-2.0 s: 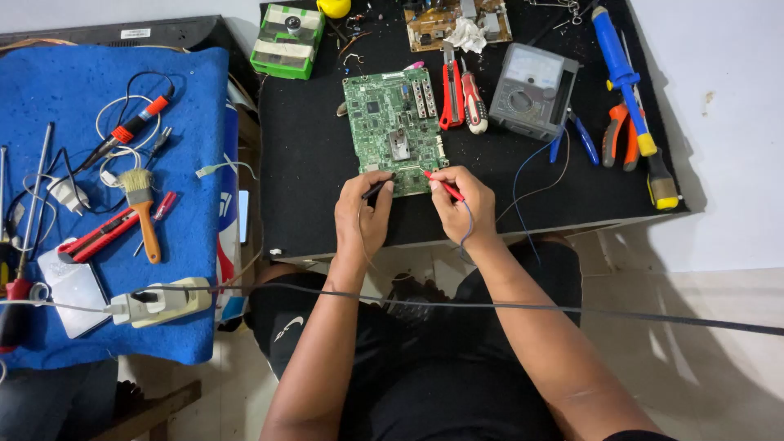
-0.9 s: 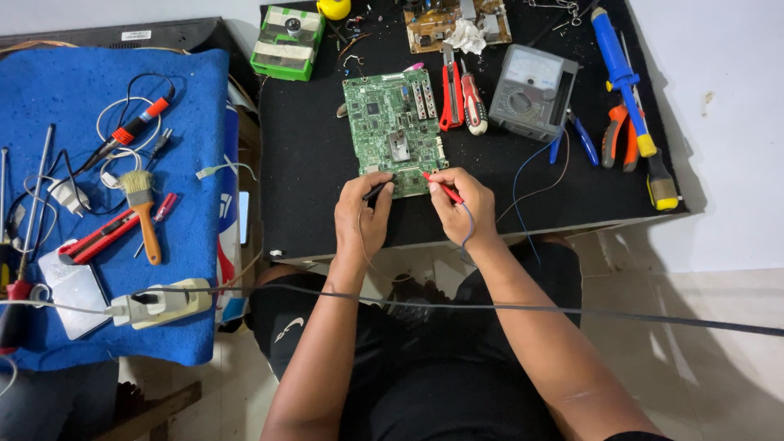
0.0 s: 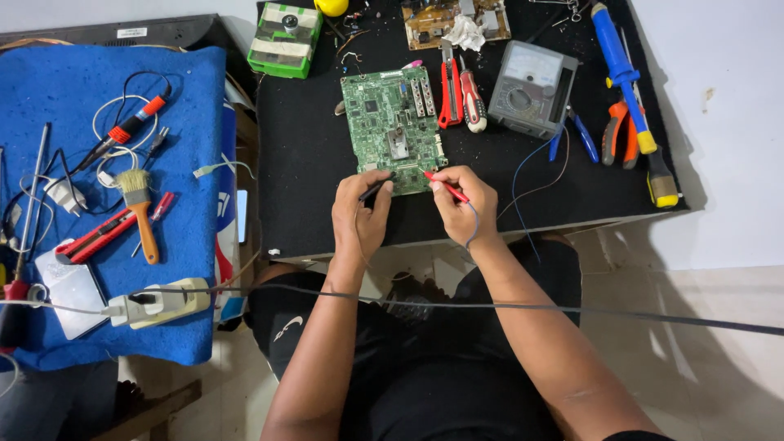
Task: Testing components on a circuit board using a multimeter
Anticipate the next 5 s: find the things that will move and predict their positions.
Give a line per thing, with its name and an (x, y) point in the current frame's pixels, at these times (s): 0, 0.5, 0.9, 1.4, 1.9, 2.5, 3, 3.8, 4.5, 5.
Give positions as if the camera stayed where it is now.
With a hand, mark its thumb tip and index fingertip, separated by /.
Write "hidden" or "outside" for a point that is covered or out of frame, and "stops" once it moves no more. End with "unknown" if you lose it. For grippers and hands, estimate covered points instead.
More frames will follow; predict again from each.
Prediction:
black multimeter probe: (371, 191) (384, 196) stops
left hand: (387, 177)/(378, 169) (409, 190)/(398, 180) (404, 193)/(403, 186) (403, 193)/(401, 185) (404, 192)/(401, 184) (403, 192)/(401, 185) (406, 186)/(398, 181) (404, 194)/(402, 185) stops

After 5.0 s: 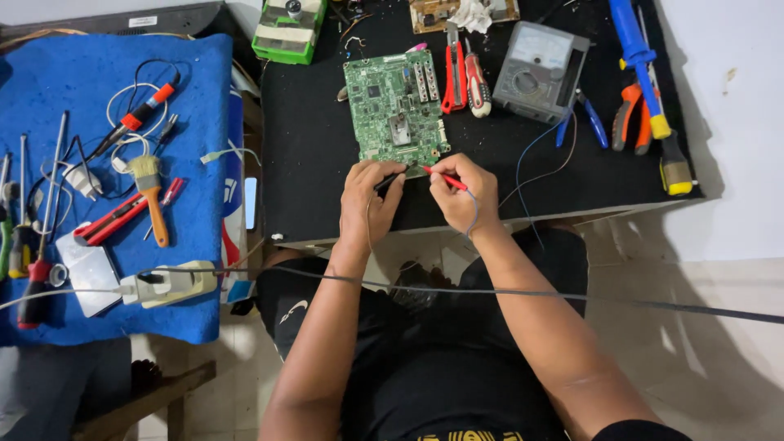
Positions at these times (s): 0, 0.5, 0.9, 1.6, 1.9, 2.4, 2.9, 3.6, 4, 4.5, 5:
left hand: (404, 180)/(401, 171) (401, 167)/(396, 161) (405, 163)/(393, 162) (400, 167)/(389, 162) (402, 161)/(393, 161) (401, 164)/(389, 161) (402, 155)/(392, 162) (404, 174)/(397, 171) stops

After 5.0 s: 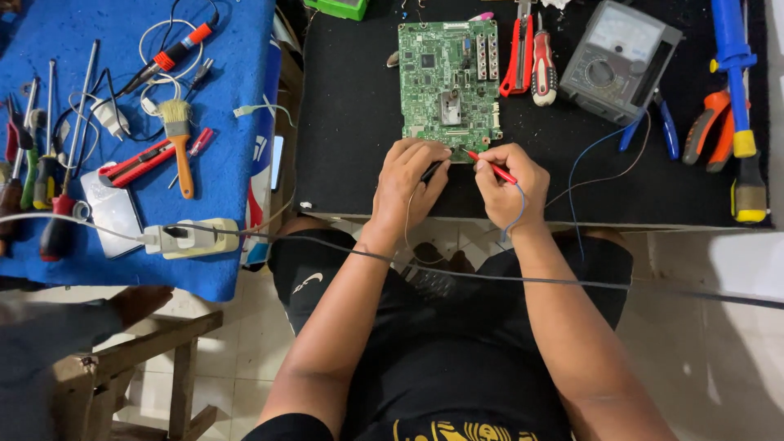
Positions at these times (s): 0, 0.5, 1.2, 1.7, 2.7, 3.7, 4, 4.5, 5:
left hand: (450, 162)/(449, 157) (451, 163)/(449, 158) (451, 164)/(450, 158) (452, 163)/(450, 159) (442, 163)/(442, 155) (460, 143)/(441, 151) (454, 155)/(443, 150) (457, 154)/(443, 151) (462, 140)/(440, 152)
right hand: (483, 162)/(482, 157) (485, 161)/(483, 157) (485, 161)/(484, 157) (486, 161)/(484, 157) (485, 162)/(484, 159) (485, 162)/(484, 159) (489, 161)/(488, 157) (500, 156)/(499, 154) (496, 158)/(496, 155)

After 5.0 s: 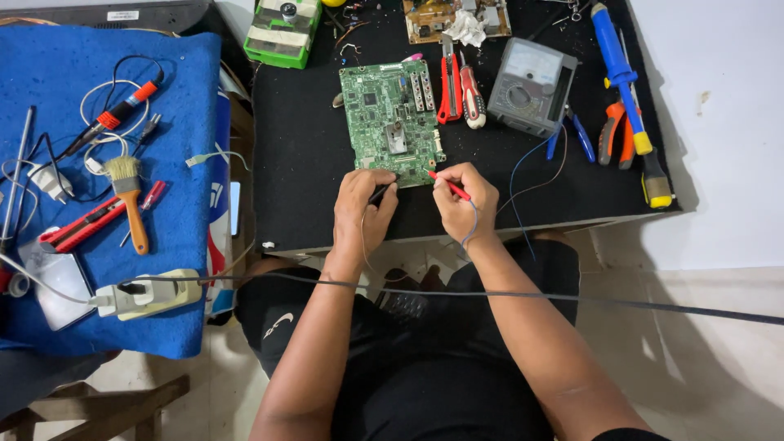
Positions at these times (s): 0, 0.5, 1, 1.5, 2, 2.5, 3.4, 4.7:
right hand: (441, 179)/(440, 177) (438, 179)/(437, 178) (438, 178)/(437, 175) (436, 180)/(434, 177) (435, 179)/(434, 176) (436, 179)/(434, 175) (432, 183)/(430, 181) (427, 186)/(425, 182)

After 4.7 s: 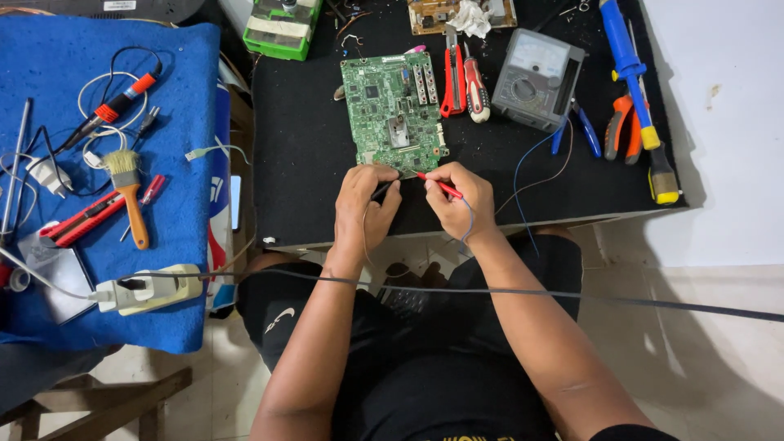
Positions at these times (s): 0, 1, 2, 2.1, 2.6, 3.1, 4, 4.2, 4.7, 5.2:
left hand: (406, 175)/(393, 170) (405, 180)/(397, 173) (403, 182)/(397, 176) (402, 184)/(396, 179) (400, 182)/(396, 176) (402, 181)/(396, 176) (407, 175)/(395, 172) (407, 175)/(395, 174) (394, 176)/(389, 169) (389, 175)/(384, 169)

